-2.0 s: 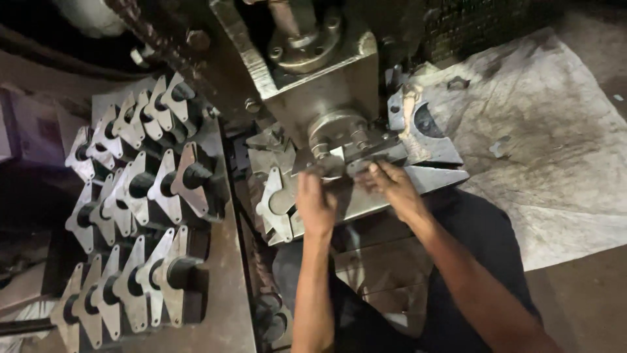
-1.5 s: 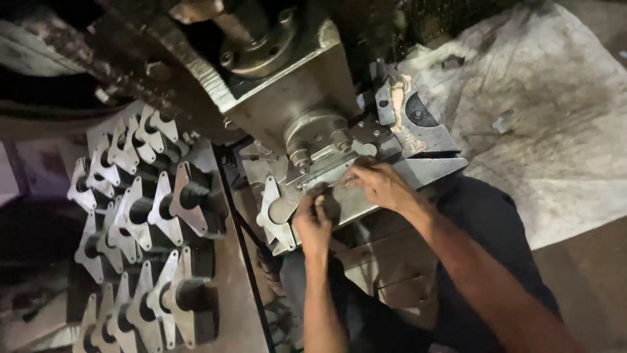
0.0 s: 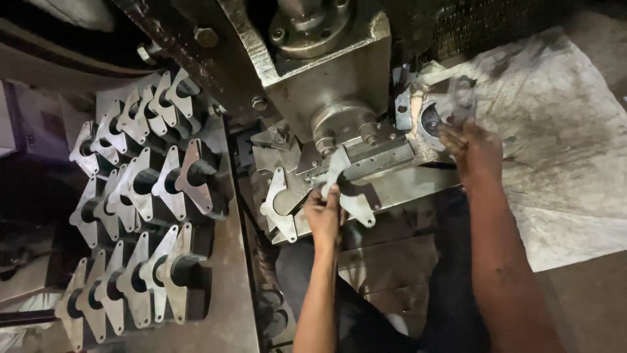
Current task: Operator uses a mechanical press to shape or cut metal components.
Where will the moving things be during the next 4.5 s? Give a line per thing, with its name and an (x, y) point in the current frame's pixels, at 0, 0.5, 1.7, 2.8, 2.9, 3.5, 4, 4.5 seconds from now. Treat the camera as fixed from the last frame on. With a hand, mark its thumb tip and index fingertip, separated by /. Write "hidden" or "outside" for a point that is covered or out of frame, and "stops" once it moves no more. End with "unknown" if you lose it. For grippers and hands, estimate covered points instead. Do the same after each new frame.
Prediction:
flat metal bracket plate: (336, 188) (332, 182) (332, 188) (351, 165) (352, 165) (437, 107) hidden hidden
flat metal bracket plate: (270, 206) (270, 206) (270, 206) (274, 205) (275, 207) (327, 198) (322, 180) (317, 183)
left hand: (332, 185)/(329, 197) (329, 172)/(331, 183) (316, 186)/(317, 183) (272, 210)/(262, 222) (267, 211)/(259, 221) (321, 191)/(320, 200) (325, 167)/(328, 176) (325, 198)/(324, 207)
right hand: (459, 121)/(454, 129) (348, 193)/(343, 198) (372, 163)/(358, 163) (369, 182)/(359, 178) (366, 181)/(358, 167) (429, 128)/(425, 129) (347, 188)/(342, 197) (345, 188)/(341, 198)

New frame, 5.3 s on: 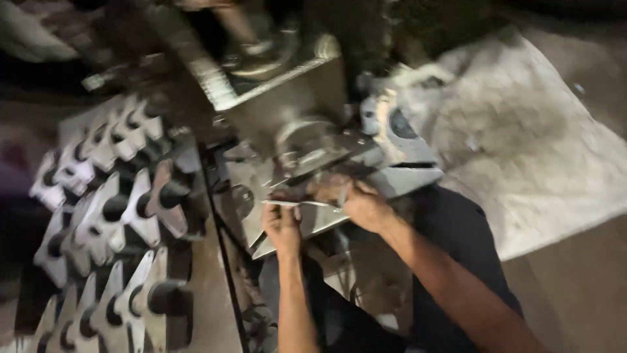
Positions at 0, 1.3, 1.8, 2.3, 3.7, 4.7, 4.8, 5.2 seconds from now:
flat metal bracket plate: (302, 203) (334, 177) hidden hidden hidden hidden hidden hidden
left hand: (291, 199)/(289, 196) (349, 212)/(349, 215) (327, 318)/(326, 310) outside outside outside outside outside
right hand: (340, 187)/(326, 187) (341, 181)/(346, 157) unknown

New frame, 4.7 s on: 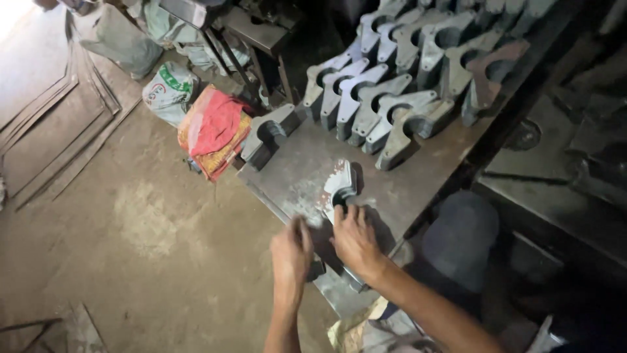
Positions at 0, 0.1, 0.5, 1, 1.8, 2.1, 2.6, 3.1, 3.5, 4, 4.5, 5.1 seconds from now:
stack of rust-spotted metal plates: (338, 194) (335, 191) (362, 214) (372, 231) (524, 167) (528, 160) (534, 158) (533, 143) stops
stack of grey metal plates: (265, 134) (265, 134) (265, 134) (265, 134) (265, 134) (265, 134) (265, 134) (265, 134) (266, 135) (281, 139) (303, 158) (364, 184)
left hand: (305, 222)/(305, 216) (307, 197)/(300, 192) (375, 222)/(348, 213) (372, 223)/(355, 221) (519, 161)/(501, 153) (515, 141)/(509, 136) (533, 148)/(519, 138) (293, 92)/(289, 95) (271, 104)/(258, 120) (288, 112)/(273, 123) (321, 137)/(296, 149) (374, 161)/(352, 177)
right hand: (339, 233)/(340, 208) (342, 227)/(339, 212) (372, 265)/(372, 232) (392, 268)/(384, 276) (515, 201)/(508, 205) (540, 186)/(530, 183) (548, 180)/(531, 176) (538, 240)/(515, 227) (522, 240)/(506, 230) (513, 241)/(501, 231) (516, 238)/(504, 227) (516, 236)/(505, 224)

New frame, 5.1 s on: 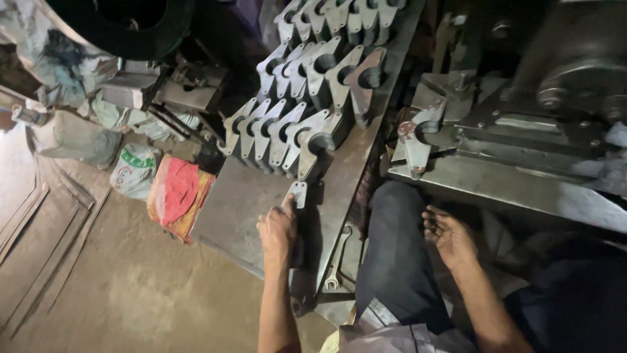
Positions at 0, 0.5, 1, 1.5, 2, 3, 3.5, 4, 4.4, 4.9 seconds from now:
stack of grey metal plates: (292, 218) (300, 206) stops
rust-spotted metal bracket plate: (409, 134) (409, 134) (419, 125) (497, 148) (497, 145) (506, 138) (523, 141) (524, 133) (520, 133) (525, 137)
flat metal bracket plate: hidden hidden hidden (425, 123) (425, 123) (425, 123) (425, 123) (425, 123) (410, 125) (415, 132)
left hand: (289, 196)/(281, 215) (373, 174)/(356, 175) (412, 109)/(406, 114) (493, 147)/(486, 153) (493, 165)/(493, 169) (485, 146)/(490, 134) (500, 171)/(504, 168) (451, 168)/(448, 162) (410, 128)/(387, 131) (417, 135)/(409, 133)
right hand: (441, 217)/(431, 208) (456, 213)/(446, 206) (488, 209)/(476, 204) (510, 162)/(496, 170) (508, 152)/(498, 161) (565, 147)/(534, 137) (540, 167)/(529, 155) (531, 161)/(522, 153) (522, 159)/(517, 151) (538, 151)/(557, 140)

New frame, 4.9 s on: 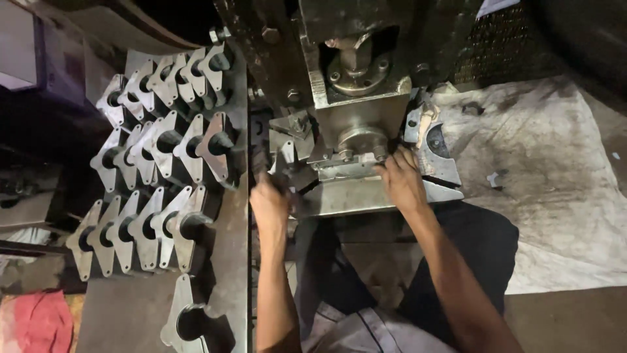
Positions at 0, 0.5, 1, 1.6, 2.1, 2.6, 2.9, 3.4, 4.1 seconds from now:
rust-spotted metal bracket plate: (364, 160) (467, 150) hidden hidden hidden hidden hidden hidden hidden
flat metal bracket plate: (277, 182) (341, 179) (341, 177) (336, 175) (345, 178) (358, 173) (360, 170) (357, 168) (452, 158)
flat metal bracket plate: hidden (276, 182) (276, 182) (276, 182) (276, 182) (276, 182) (276, 182) (273, 180) (337, 184)
left hand: (281, 184)/(273, 184) (340, 174)/(337, 187) (337, 173)/(335, 186) (345, 230)/(342, 224) (335, 179)/(336, 175) (351, 223)/(355, 220) (275, 194)/(255, 193) (272, 185)/(264, 194) (333, 177)/(332, 190)
right hand: (378, 168)/(386, 156) (476, 158)/(463, 164) (356, 189)/(351, 198) (361, 182)/(345, 193) (381, 182)/(362, 169) (372, 190)/(364, 186) (373, 190)/(363, 184) (367, 184)/(376, 164) (447, 169)/(432, 176)

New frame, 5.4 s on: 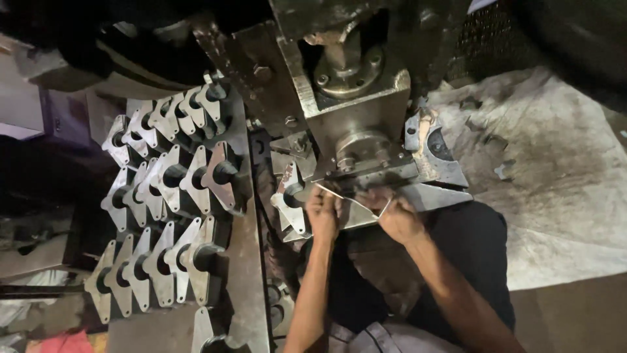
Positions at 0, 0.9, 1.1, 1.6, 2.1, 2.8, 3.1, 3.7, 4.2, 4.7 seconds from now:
flat metal bracket plate: (351, 199) (356, 178) (358, 181) (379, 166) hidden hidden hidden hidden hidden hidden
rust-spotted metal bracket plate: (279, 199) (282, 199) (280, 193) (325, 215) (334, 193) (337, 192) (334, 191) (345, 192) (353, 176) (359, 179)
left hand: (335, 190)/(337, 191) (283, 202)/(269, 216) (269, 197)/(269, 204) (316, 216)/(316, 219) (329, 187)/(330, 202) (347, 238)/(343, 230) (344, 220)/(330, 205) (334, 195)/(335, 185) (288, 206)/(277, 202) (277, 201)/(269, 207)
right hand: (388, 198)/(370, 190) (370, 197)/(363, 193) (372, 194)/(365, 184) (391, 180)/(383, 173) (372, 200)/(360, 206) (350, 203)/(347, 208) (369, 194)/(349, 216) (364, 210)/(359, 205) (373, 191)/(362, 187) (385, 179)/(383, 164)

